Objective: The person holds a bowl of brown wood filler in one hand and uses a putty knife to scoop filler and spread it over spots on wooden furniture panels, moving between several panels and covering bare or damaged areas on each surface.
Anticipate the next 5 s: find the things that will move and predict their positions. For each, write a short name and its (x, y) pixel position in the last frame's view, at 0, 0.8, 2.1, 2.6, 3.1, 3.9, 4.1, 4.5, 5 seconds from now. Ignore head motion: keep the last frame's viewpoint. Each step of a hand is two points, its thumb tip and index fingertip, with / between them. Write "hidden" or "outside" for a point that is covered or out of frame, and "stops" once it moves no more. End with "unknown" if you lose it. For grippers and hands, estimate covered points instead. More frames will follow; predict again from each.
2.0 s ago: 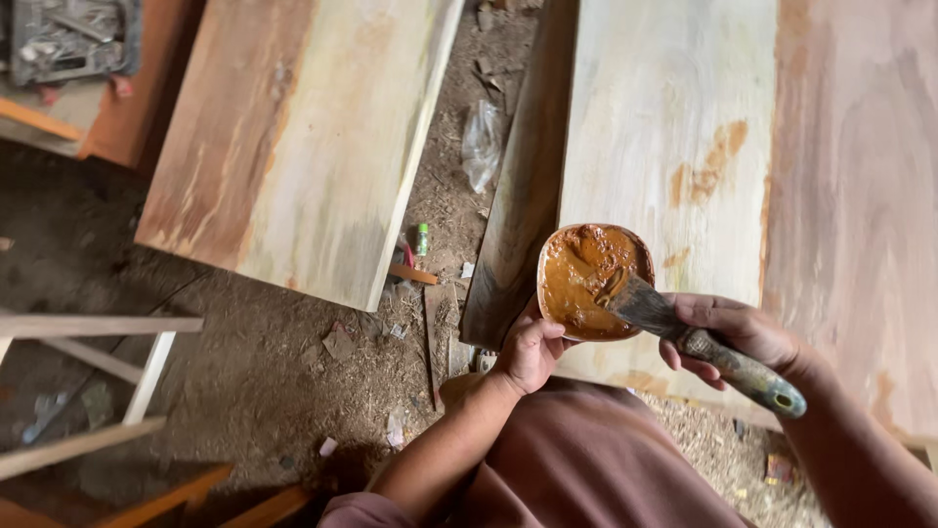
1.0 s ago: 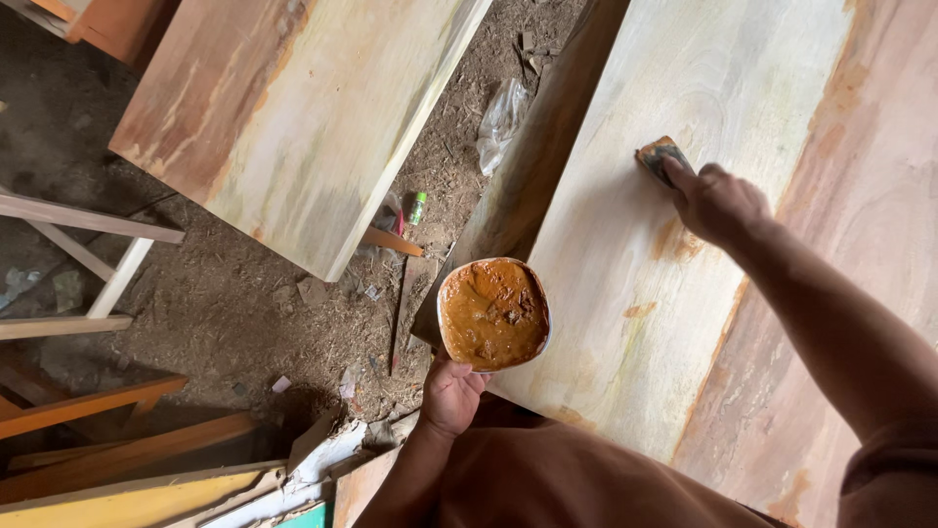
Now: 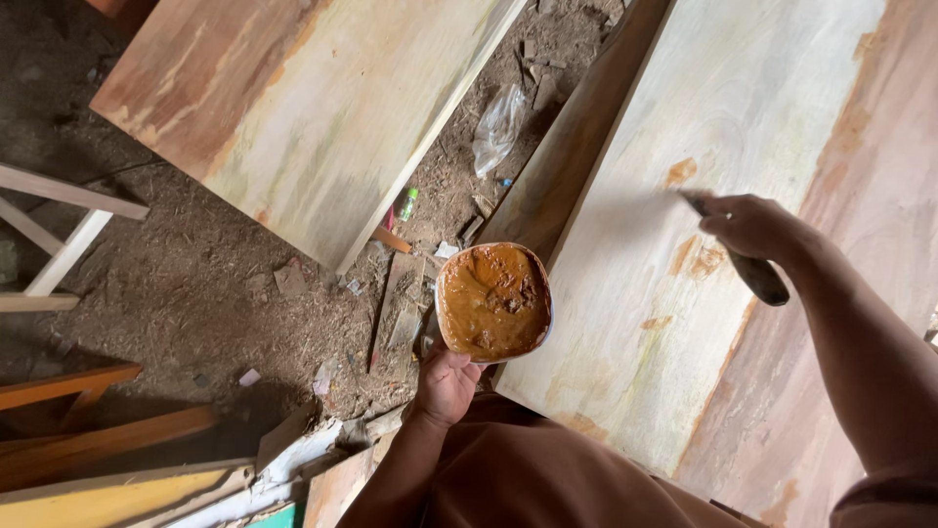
bowl of brown wood filler: (492, 302) (493, 301) (490, 295) (489, 292) (484, 299) (484, 290) (490, 287) (494, 288) (467, 286)
putty knife with paint-stained handle: (728, 242) (722, 204) (759, 212) (729, 201) (784, 220) (789, 207) (803, 233) (743, 220) (717, 281)
left hand: (463, 355)/(466, 300) (461, 354)/(465, 300) (458, 350)/(462, 297) (459, 344)/(464, 293) (453, 352)/(456, 297) (452, 341)/(455, 289) (455, 336)/(460, 284) (458, 340)/(459, 285) (437, 339)/(443, 285)
right hand: (696, 223)/(690, 199) (689, 184)/(687, 181) (712, 198)/(709, 201) (691, 190)/(696, 199) (741, 206)/(728, 203) (737, 192)/(715, 199) (758, 203)/(726, 209) (722, 190)/(695, 182) (705, 237)/(687, 259)

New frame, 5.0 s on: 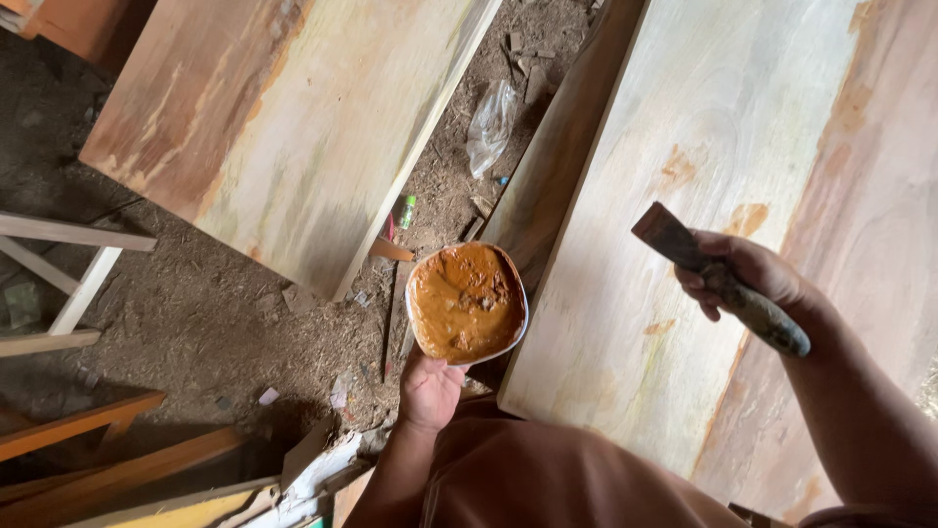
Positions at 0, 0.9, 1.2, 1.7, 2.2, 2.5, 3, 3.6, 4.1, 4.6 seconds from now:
bowl of brown wood filler: (466, 304) (444, 330) (456, 329) (460, 339) (457, 330) (453, 317) (440, 298) (431, 292) (418, 272) (453, 285)
putty knife with paint-stained handle: (720, 280) (671, 396) (686, 394) (665, 314) (653, 323) (641, 312) (647, 292) (642, 321) (681, 440) (637, 433)
left hand: (440, 360)/(443, 304) (421, 393)/(423, 334) (430, 394)/(431, 332) (437, 404)/(436, 348) (434, 395)/(434, 336) (424, 379)/(429, 332) (407, 352)/(421, 299) (391, 346)/(409, 294) (375, 319)/(397, 275) (400, 330)/(427, 288)
right hand: (704, 236)/(687, 259) (659, 350)/(642, 375) (672, 346)/(661, 376) (635, 295)/(623, 264) (619, 299)/(614, 276) (609, 288)/(610, 270) (626, 301)/(622, 264) (613, 294)/(608, 270) (654, 385)/(633, 384) (614, 396)/(617, 352)

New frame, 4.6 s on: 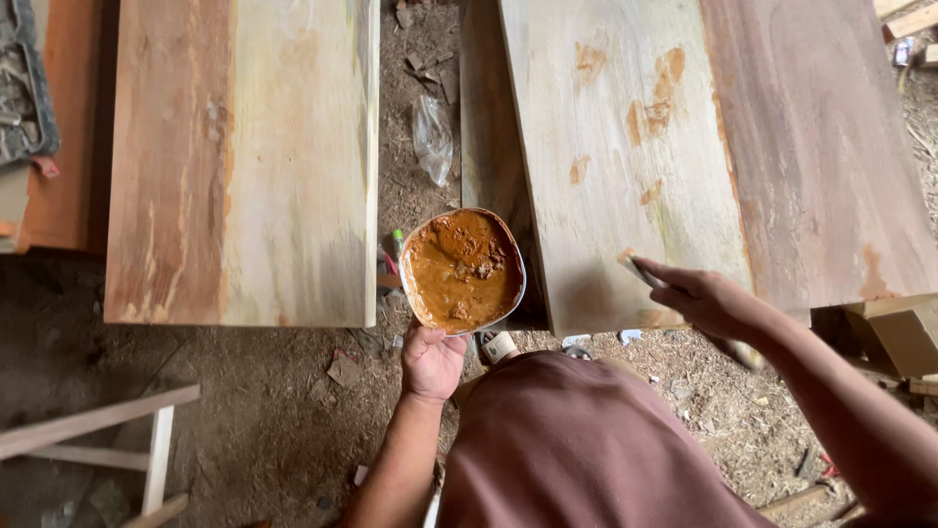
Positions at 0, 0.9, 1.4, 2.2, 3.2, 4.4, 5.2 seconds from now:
bowl of brown wood filler: (462, 271) (478, 351) (454, 325) (455, 309) (493, 291) (914, 297) (899, 123)
putty knife with paint-stained handle: (689, 308) (635, 275) (679, 323) (708, 380) (673, 454) hidden hidden
left hand: (436, 332)/(442, 287) (462, 416)/(460, 365) (431, 387)/(433, 338) (426, 365)/(432, 320) (460, 339)/(467, 296) (856, 328)/(862, 284) (863, 185)/(858, 171)
right hand: (651, 289)/(632, 250) (608, 254)/(609, 246) (630, 302)/(614, 278) (639, 342)/(632, 325) (621, 404)/(611, 377) unknown

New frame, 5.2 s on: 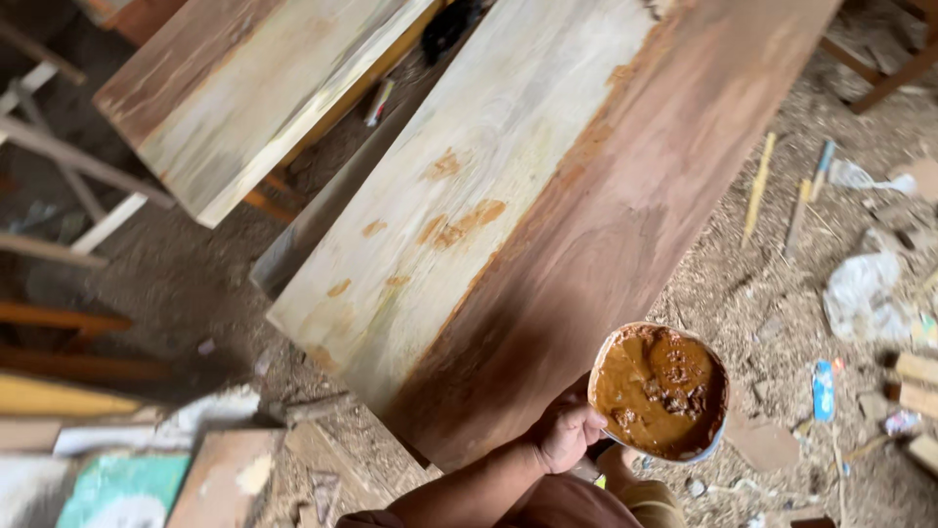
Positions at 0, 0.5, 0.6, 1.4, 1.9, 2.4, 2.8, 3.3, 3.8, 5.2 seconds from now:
bowl of brown wood filler: (660, 393) (681, 313) (694, 305) (765, 161) (815, 79) (877, 18) outside outside outside outside
putty knife with paint-stained handle: hidden hidden (904, 366) outside outside outside outside outside outside outside
left hand: (598, 414)/(607, 402) (643, 363)/(652, 335) (657, 357)/(666, 327) (725, 209)/(733, 201) (805, 130)/(795, 101) (893, 64)/(848, 44) outside outside outside outside

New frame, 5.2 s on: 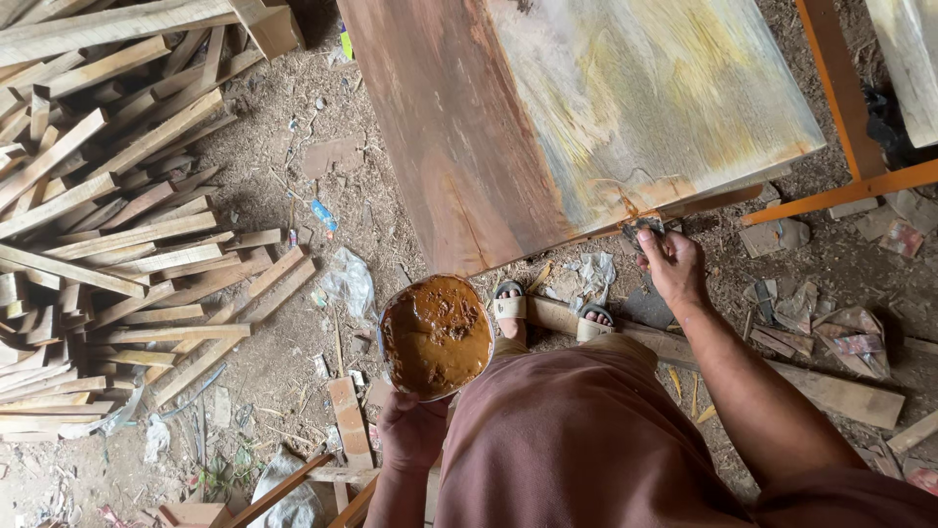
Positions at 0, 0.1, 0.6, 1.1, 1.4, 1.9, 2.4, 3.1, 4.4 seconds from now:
bowl of brown wood filler: (437, 337) (435, 336) (449, 322) (481, 319) (486, 329) (484, 337) (483, 337) (472, 270) (506, 290)
putty knife with paint-stained handle: (654, 246) (653, 247) (686, 303) (730, 318) (737, 305) (725, 282) (743, 266) (787, 171) (759, 87)
left hand: (412, 396)/(418, 348) (411, 395)/(417, 346) (423, 381)/(429, 333) (455, 375)/(463, 328) (461, 385)/(465, 338) (461, 397)/(465, 351) (461, 395)/(465, 353) (455, 328)/(455, 297) (525, 348)/(508, 322)
right hand: (642, 232)/(645, 249) (641, 232)/(644, 251) (659, 275)/(670, 280) (746, 262)/(702, 261) (763, 252)/(702, 249) (749, 242)/(716, 241) (760, 223)/(723, 223) (795, 121)/(764, 133) (756, 118)/(704, 102)

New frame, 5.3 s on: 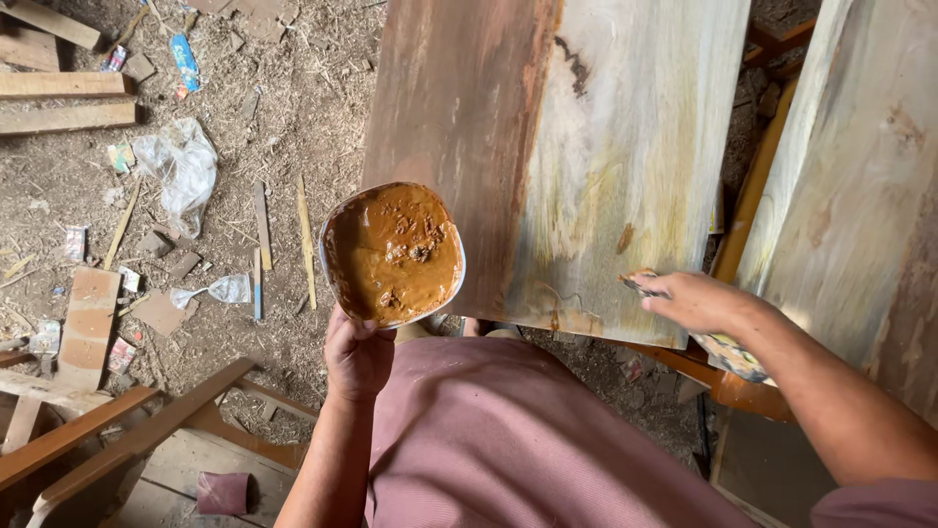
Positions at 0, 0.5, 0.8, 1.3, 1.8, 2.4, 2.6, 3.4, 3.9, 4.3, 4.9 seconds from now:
bowl of brown wood filler: (391, 255) (427, 255) (465, 235) (453, 226) (458, 232) (465, 235) (465, 235) (467, 240) stops
putty knife with paint-stained handle: (692, 324) (683, 286) (602, 304) (553, 314) (550, 330) (546, 327) (544, 335) (542, 330) (558, 347) (550, 339) (567, 327)
left hand: (368, 321)/(368, 285) (392, 320)/(385, 259) (431, 296)/(436, 242) (444, 297)/(436, 239) (451, 304)/(441, 243) (456, 307)/(449, 246) (456, 307)/(449, 246) (455, 312)/(451, 248) (461, 317)/(455, 251) (463, 319)/(456, 253) (456, 316)/(448, 254)
right hand: (637, 294)/(627, 265) (650, 245)/(640, 247) (572, 290)/(557, 250) (511, 319)/(507, 259) (513, 328)/(505, 278) (510, 324)/(500, 276) (509, 330)/(494, 280) (506, 331)/(495, 285) (508, 336)/(495, 305) (500, 334)/(485, 305) (555, 318)/(520, 303)

